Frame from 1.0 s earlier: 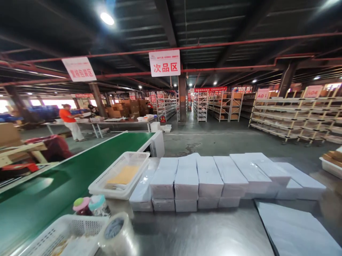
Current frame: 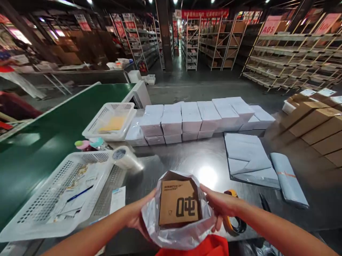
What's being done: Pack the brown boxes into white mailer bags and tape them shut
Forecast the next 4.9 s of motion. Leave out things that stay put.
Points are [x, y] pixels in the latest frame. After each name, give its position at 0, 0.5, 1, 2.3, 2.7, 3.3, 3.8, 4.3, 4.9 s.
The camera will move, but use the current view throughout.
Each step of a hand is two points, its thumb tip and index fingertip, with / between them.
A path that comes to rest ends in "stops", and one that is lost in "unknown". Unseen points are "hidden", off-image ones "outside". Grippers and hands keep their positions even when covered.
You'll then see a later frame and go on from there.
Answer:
pair of brown cardboard boxes: [180, 203] [178, 201] [174, 197] [174, 203] [171, 205] [165, 203] [161, 200] hidden hidden
white mailer bag: [179, 213] [179, 205] [174, 203] [173, 211] [169, 207] [165, 208] stops
right hand: [197, 187]/[197, 212] [213, 201]/[207, 186] [195, 177]/[189, 169] [179, 191]/[179, 193] [176, 191]/[177, 190] [159, 185]/[158, 191] [139, 201]/[144, 197] [148, 191]/[147, 193] [143, 201]/[146, 195]

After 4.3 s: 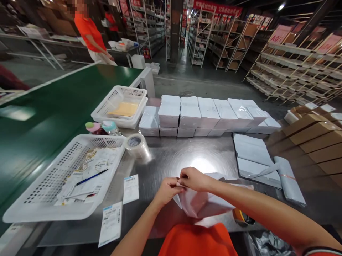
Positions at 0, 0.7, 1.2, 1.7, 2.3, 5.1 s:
pair of brown cardboard boxes: hidden hidden [206, 190] [205, 186] [220, 184] hidden
white mailer bag: [202, 199] [202, 199] [208, 195] [203, 197] [212, 199] [193, 199]
left hand: [187, 189]/[182, 192] [186, 188]/[178, 189] [179, 186]/[177, 189] [177, 193]/[172, 192] [180, 194]/[175, 194] [186, 193]/[182, 197]
right hand: [181, 183]/[181, 185] [180, 192]/[182, 187] unknown

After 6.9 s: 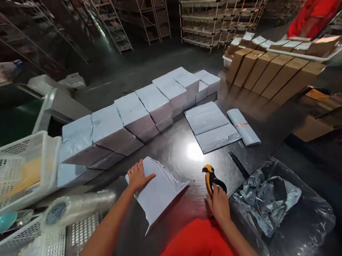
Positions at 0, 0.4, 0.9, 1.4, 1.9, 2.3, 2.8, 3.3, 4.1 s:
white mailer bag: [158, 191] [163, 192] [165, 187] [164, 188] [161, 186] [159, 184] [161, 183] [153, 202] [150, 194]
yellow and black tape dispenser: [213, 181] [210, 167] [174, 158] [184, 173] [186, 174] [185, 169] [199, 212] [177, 185] [192, 179]
left hand: [153, 172]/[140, 160] [158, 164]/[150, 158] [159, 164]/[152, 158] [156, 163]/[148, 157] unknown
right hand: [210, 192]/[211, 182] [216, 177]/[214, 169] [177, 160]/[174, 155] [187, 174]/[182, 168] [186, 172]/[181, 168] [186, 169]/[181, 164] [202, 219]/[198, 207] [178, 187]/[175, 179] [194, 180]/[188, 177]

